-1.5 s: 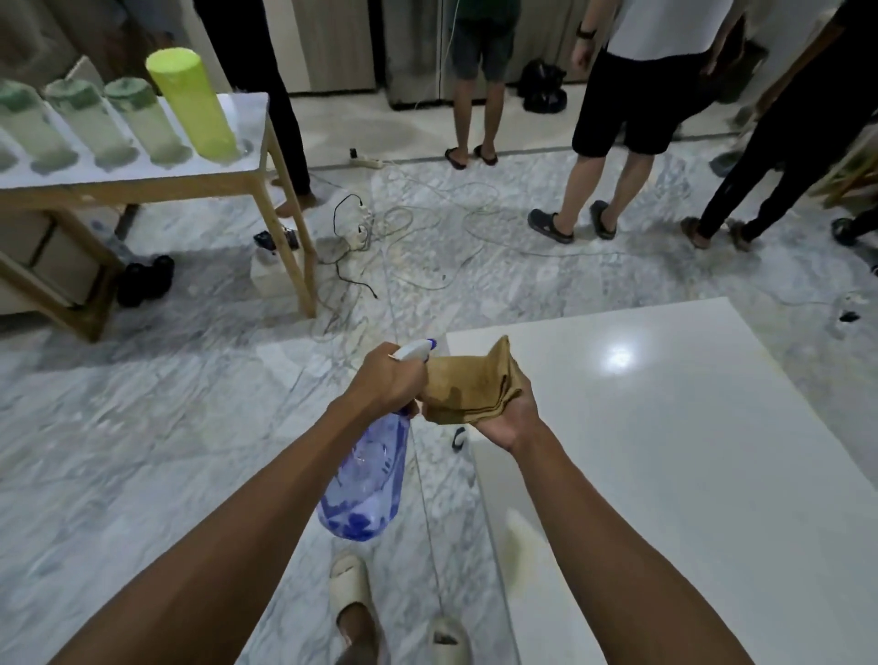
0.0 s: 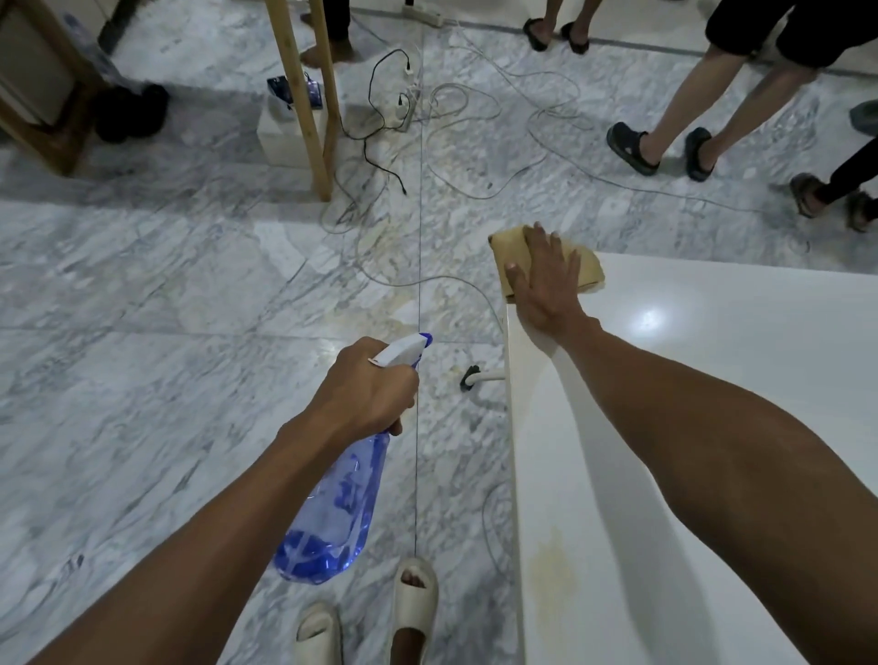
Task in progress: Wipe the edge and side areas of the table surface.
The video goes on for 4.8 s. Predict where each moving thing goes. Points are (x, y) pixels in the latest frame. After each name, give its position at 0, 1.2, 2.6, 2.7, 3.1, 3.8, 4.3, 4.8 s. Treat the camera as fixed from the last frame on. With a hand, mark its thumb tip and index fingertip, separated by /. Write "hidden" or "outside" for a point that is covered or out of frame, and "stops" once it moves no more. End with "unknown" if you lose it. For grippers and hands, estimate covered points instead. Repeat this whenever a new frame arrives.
blue spray bottle: (343, 487) outside outside hidden hidden hidden hidden hidden
folded tan cloth: (545, 263) (558, 427) outside outside outside outside hidden hidden
left hand: (403, 370)/(401, 390) (441, 578)/(434, 608) outside unknown
right hand: (513, 262)/(536, 230) (513, 453)/(523, 405) outside outside outside outside unknown

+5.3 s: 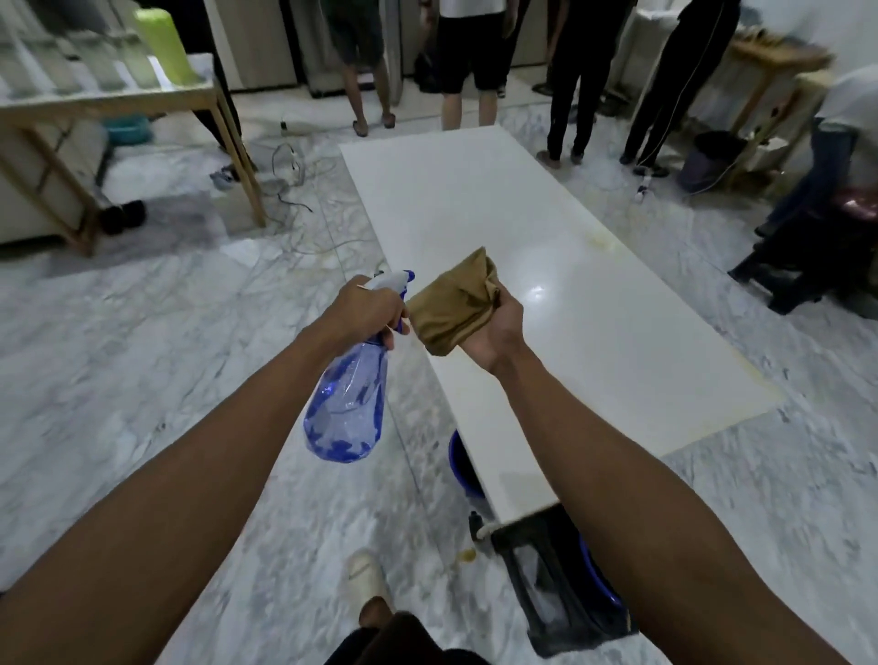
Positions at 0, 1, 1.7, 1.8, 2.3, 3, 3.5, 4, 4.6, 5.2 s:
blue spray bottle: (351, 391) (248, 130) (259, 112) (266, 115) (290, 117) (280, 152) (282, 175) (293, 196) (305, 216) (327, 251)
folded tan cloth: (453, 303) (326, 103) (324, 109) (327, 107) (341, 114) (350, 147) (352, 152) (354, 155) (359, 170) (376, 205)
left hand: (398, 297)/(401, 322) (271, 83)/(277, 78) (288, 81)/(285, 86) (294, 84)/(293, 95) (314, 87)/(312, 100) (296, 127)/(296, 136) (296, 146)/(299, 154) (304, 163)/(310, 169) (319, 178)/(321, 184) (335, 211)/(339, 219)
right hand: (492, 282)/(458, 281) (341, 96)/(321, 89) (333, 105)/(316, 103) (335, 99)/(319, 101) (350, 105)/(336, 110) (341, 142)/(351, 151) (337, 148)/(355, 139) (341, 153)/(356, 141) (347, 169)/(362, 155) (362, 205)/(378, 189)

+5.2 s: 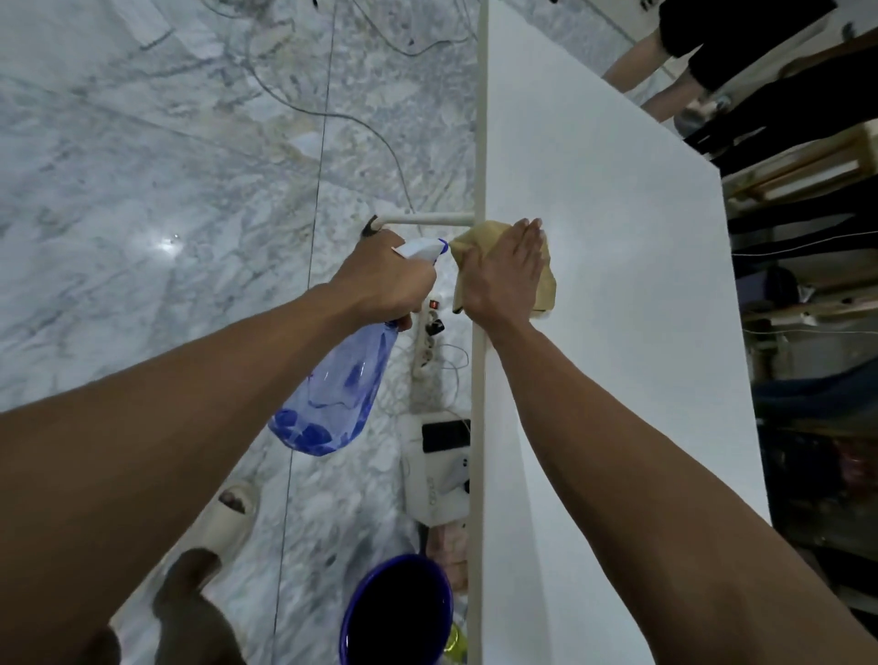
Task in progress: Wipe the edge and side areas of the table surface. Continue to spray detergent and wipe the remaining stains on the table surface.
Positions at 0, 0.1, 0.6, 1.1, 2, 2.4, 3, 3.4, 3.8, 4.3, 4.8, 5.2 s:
blue spray bottle: (343, 380) (339, 419) outside outside outside outside hidden hidden outside outside outside outside
folded tan cloth: (505, 263) (505, 289) (505, 506) outside outside outside outside outside outside outside outside outside
left hand: (425, 272)/(419, 291) (422, 309)/(419, 322) (382, 559)/(386, 542) outside outside outside unknown
right hand: (477, 245)/(531, 225) (478, 271)/(532, 250) (476, 490)/(537, 460) outside outside outside outside outside outside outside outside outside

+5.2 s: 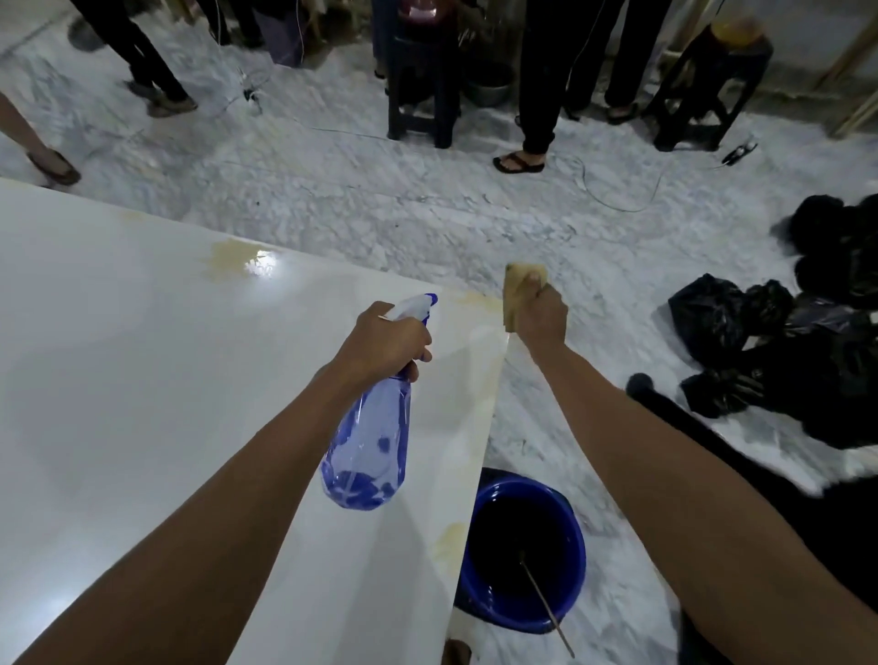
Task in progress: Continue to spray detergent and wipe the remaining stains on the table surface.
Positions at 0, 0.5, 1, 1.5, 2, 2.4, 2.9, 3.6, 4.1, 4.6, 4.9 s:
blue spray bottle: (370, 436) (346, 447) (336, 483) (286, 557) (230, 654) outside outside outside outside outside (568, 604)
folded tan cloth: (521, 292) (474, 303) (477, 321) (471, 385) (450, 482) (422, 574) outside outside outside (648, 481) (646, 416)
left hand: (423, 330)/(429, 339) (389, 354)/(391, 366) (390, 381)/(388, 403) (351, 467)/(359, 467) (316, 565)/(327, 566) (287, 664)/(303, 658) outside outside outside (603, 551)/(597, 581) (631, 496)/(627, 499)
right hand: (539, 274)/(529, 296) (438, 310)/(476, 287) (450, 334)/(468, 308) (438, 397)/(461, 369) (411, 488)/(443, 457) (381, 587)/(421, 547) outside outside outside (718, 466)/(645, 449) (705, 394)/(638, 388)

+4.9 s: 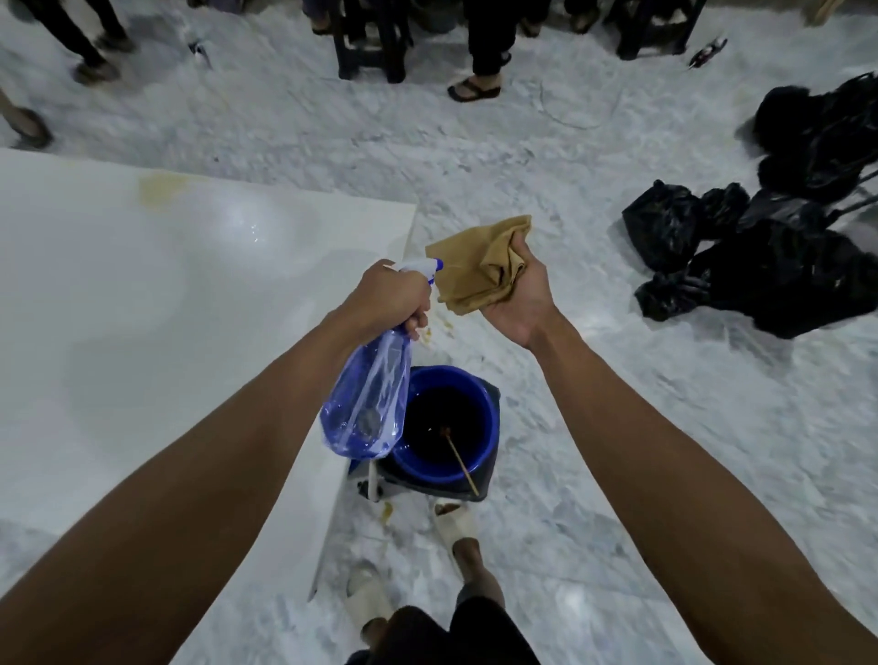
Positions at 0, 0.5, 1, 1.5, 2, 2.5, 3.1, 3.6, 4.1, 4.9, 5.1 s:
blue spray bottle: (370, 387) (349, 318) (330, 315) (352, 321) (352, 360) (309, 490) (248, 647) outside outside (498, 580) (506, 436)
folded tan cloth: (479, 263) (438, 235) (397, 206) (403, 226) (393, 265) (364, 346) (327, 457) (303, 559) outside (584, 368) (583, 259)
left hand: (421, 303)/(422, 308) (370, 236)/(380, 238) (351, 245)/(363, 248) (371, 256)/(387, 255) (372, 294)/(390, 291) (332, 416)/(344, 418) (275, 556)/(293, 555) (265, 634)/(278, 625) outside (536, 448)/(535, 444) (529, 313)/(542, 308)
right hand: (518, 233)/(475, 242) (428, 227)/(438, 229) (379, 209)/(393, 202) (365, 253)/(379, 226) (356, 292)/(362, 263) (326, 383)/(330, 360) (291, 498)/(299, 461) (254, 629)/(270, 574) outside (627, 307)/(561, 348) (594, 246)/(572, 248)

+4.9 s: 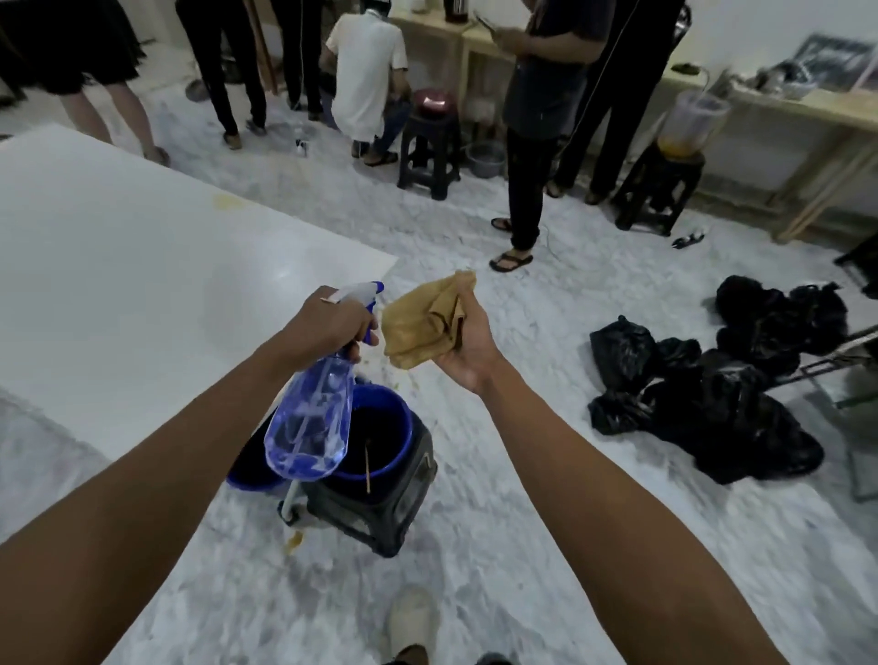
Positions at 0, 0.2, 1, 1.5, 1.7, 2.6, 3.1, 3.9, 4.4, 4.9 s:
blue spray bottle: (314, 407) (363, 347) (415, 195) (342, 135) (313, 119) (172, 91) (114, 89) (46, 87) (59, 111) (77, 125)
folded tan cloth: (425, 319) (455, 269) (433, 152) (346, 94) (308, 77) (154, 61) (83, 70) (36, 73) (47, 132) (68, 137)
left hand: (362, 323)/(369, 337) (400, 276)/(412, 279) (409, 148)/(420, 151) (331, 90)/(339, 100) (295, 75)/(303, 85) (144, 58)/(152, 65) (77, 58)/(88, 64) (6, 57)/(15, 78) (24, 94)/(35, 109) (40, 112)/(45, 115)
right hand: (453, 281)/(416, 305) (461, 261)/(451, 262) (442, 133)/(425, 153) (350, 68)/(336, 87) (309, 52)/(297, 71) (151, 37)/(140, 58) (77, 47)/(67, 64) (32, 68)/(44, 87) (42, 142)/(41, 145) (65, 147)/(57, 147)

